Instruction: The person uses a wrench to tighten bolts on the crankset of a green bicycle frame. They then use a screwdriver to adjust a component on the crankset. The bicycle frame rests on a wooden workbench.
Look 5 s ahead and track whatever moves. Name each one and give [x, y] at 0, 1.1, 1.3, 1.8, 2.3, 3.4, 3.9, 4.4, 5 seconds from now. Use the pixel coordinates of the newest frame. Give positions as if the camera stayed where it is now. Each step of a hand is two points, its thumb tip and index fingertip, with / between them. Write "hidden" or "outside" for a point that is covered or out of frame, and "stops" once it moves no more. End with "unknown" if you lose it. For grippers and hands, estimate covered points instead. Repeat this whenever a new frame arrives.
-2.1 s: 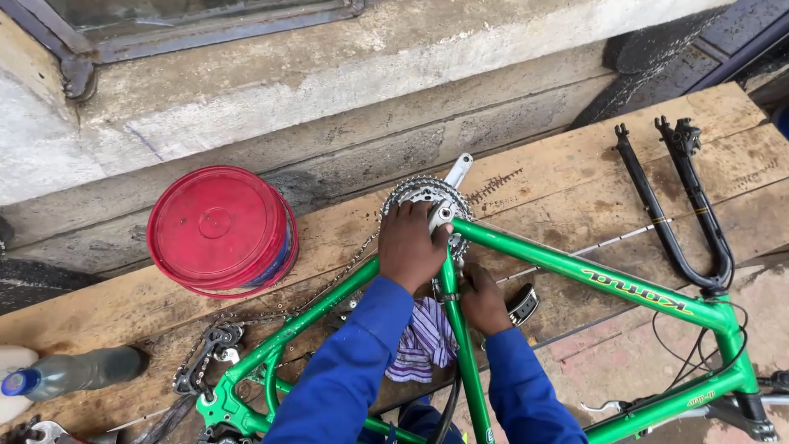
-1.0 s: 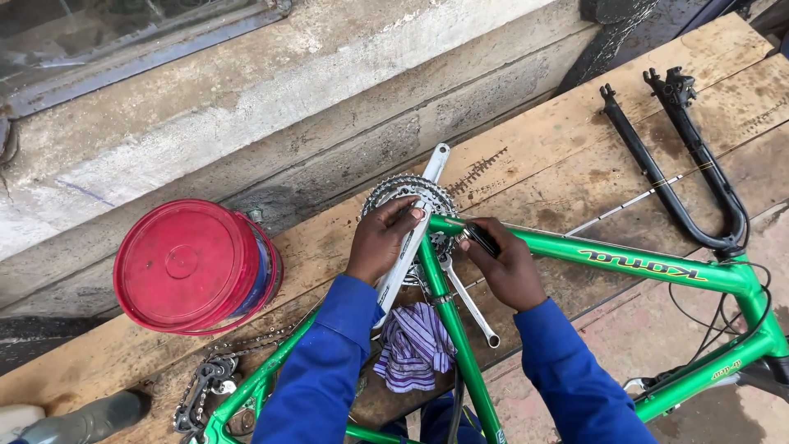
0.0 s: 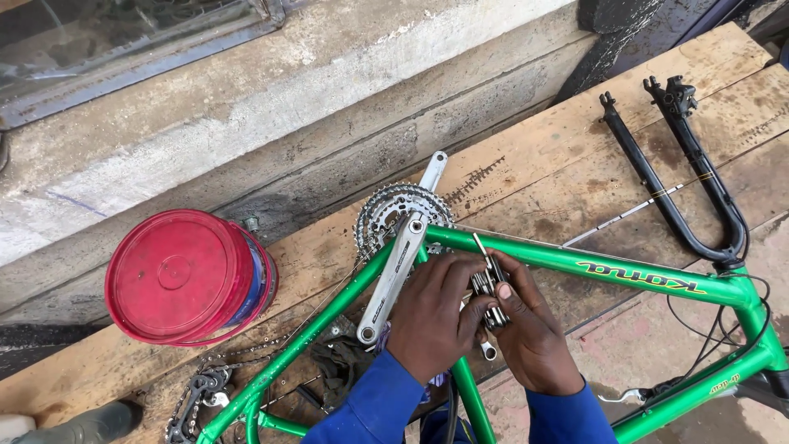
black folding multi-tool: [489, 294] [463, 343] [460, 345] [471, 331] [472, 244] [465, 243] [460, 239] [461, 246] [463, 245]
left hand: [493, 294]/[485, 267] [454, 304]/[448, 335] [449, 302]/[450, 329] [446, 284]/[451, 294] [424, 233]/[411, 205] stops
right hand: [500, 287]/[486, 250] [462, 369]/[467, 370] [462, 378]/[460, 365] [469, 333]/[464, 300] [457, 247]/[455, 225] [465, 218]/[466, 222] [452, 229]/[463, 221] [444, 249]/[453, 249] [447, 273]/[465, 237]

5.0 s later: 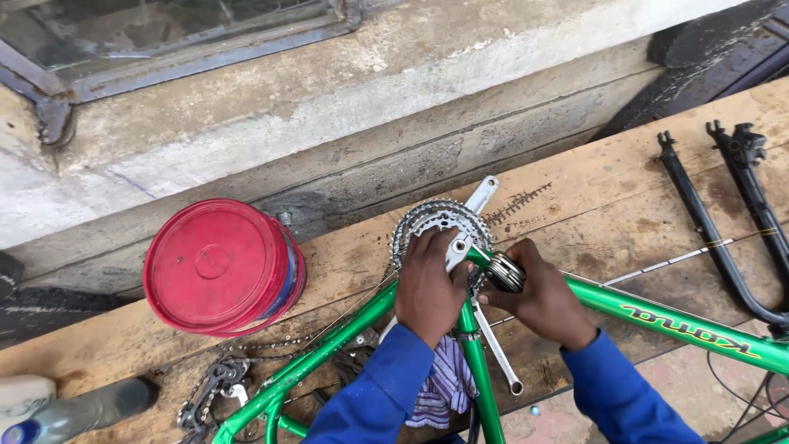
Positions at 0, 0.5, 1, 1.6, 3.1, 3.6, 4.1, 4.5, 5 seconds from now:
black folding multi-tool: [504, 273] [504, 273] [506, 265] [491, 285] [508, 270] [500, 273] [494, 282] [505, 274] [506, 264]
right hand: [484, 300]/[507, 265] [497, 258]/[497, 264] [489, 277]/[498, 255] [469, 306]/[498, 265] [509, 252]/[489, 250] [470, 293]/[500, 244] [484, 275]/[490, 297] [489, 289]/[495, 271] [481, 270]/[498, 265]

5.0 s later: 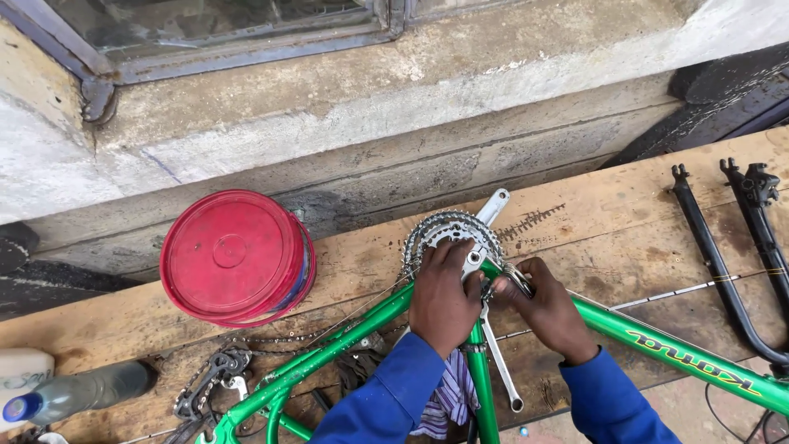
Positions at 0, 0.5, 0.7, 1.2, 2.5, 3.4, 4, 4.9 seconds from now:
black folding multi-tool: [517, 279] [516, 280] [518, 284] [509, 282] [538, 246] [396, 228] [390, 242] [414, 249]
silver bicycle crankset: [462, 255] [463, 256] [462, 256] [462, 256] [453, 255] [445, 255] stops
left hand: [475, 272]/[470, 243] [476, 273]/[472, 244] [474, 272]/[469, 241] [474, 278]/[442, 226] [499, 349]/[467, 296] [391, 254]/[363, 224] [386, 246]/[386, 234] [416, 262]/[407, 241]
right hand: [492, 282]/[508, 279] [509, 272]/[519, 273] [514, 255]/[505, 277] [503, 299]/[509, 265] [523, 257]/[531, 235] [387, 245]/[410, 223] [394, 256]/[414, 239] [437, 221]/[446, 207]

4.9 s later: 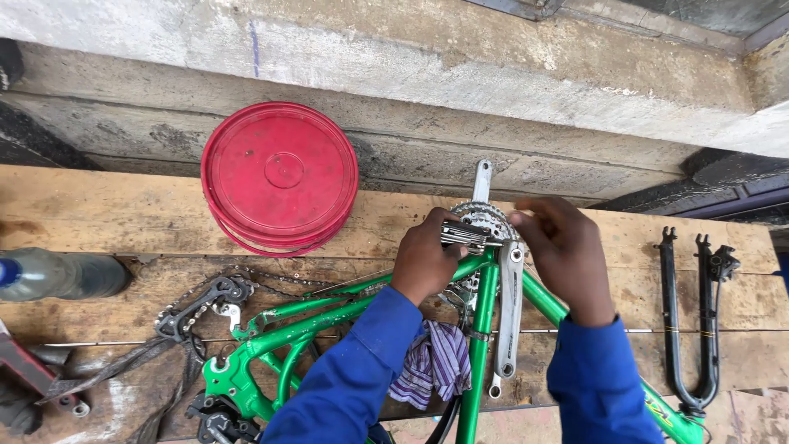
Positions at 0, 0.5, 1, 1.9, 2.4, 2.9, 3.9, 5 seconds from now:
black folding multi-tool: [462, 234] [467, 245] [485, 238] [466, 241] [465, 242] [459, 238] [469, 236] [469, 238]
left hand: [462, 247]/[456, 224] [468, 245]/[474, 230] [464, 244]/[485, 216] [466, 252]/[484, 236] [465, 252]/[483, 237] [465, 253]/[470, 235] [457, 251]/[478, 224] [469, 250]/[461, 238]
right hand: [509, 216]/[517, 205] [499, 273]/[518, 264] stops

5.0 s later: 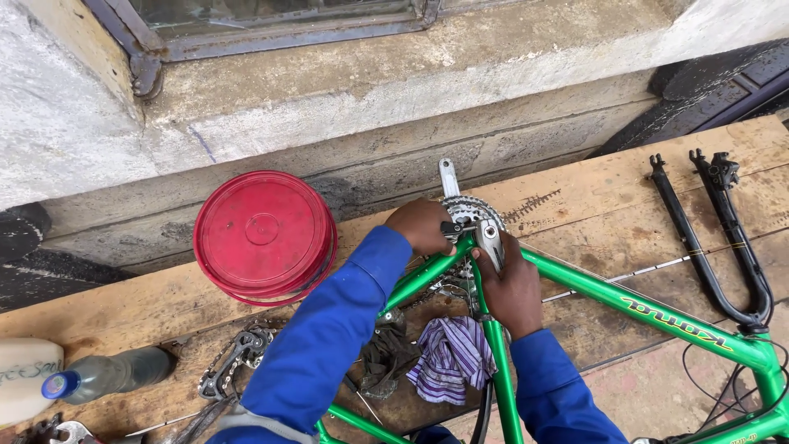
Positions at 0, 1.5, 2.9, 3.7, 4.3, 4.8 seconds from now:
left hand: [454, 240]/[445, 232] [434, 237]/[435, 222] [444, 242]/[451, 215] [443, 245]/[455, 223] [446, 231]/[449, 245] [437, 238]/[433, 212]

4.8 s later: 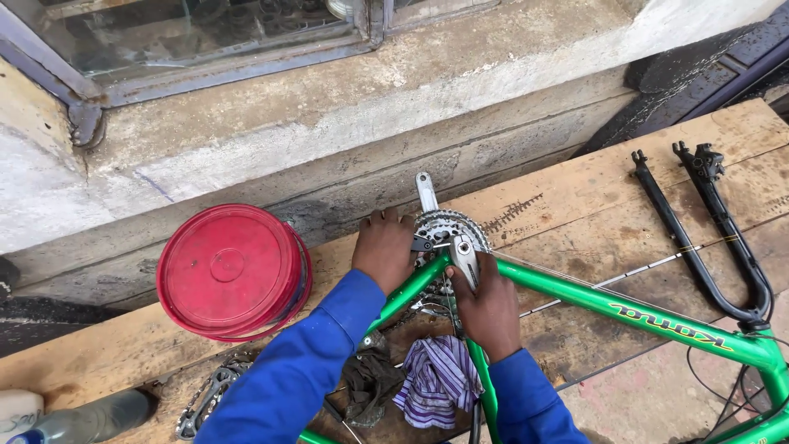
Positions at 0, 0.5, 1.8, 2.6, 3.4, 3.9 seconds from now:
left hand: [411, 254]/[405, 228] [418, 261]/[421, 232] [415, 275]/[419, 238] [404, 240]/[408, 239] [415, 270]/[413, 250] [414, 274]/[426, 234]

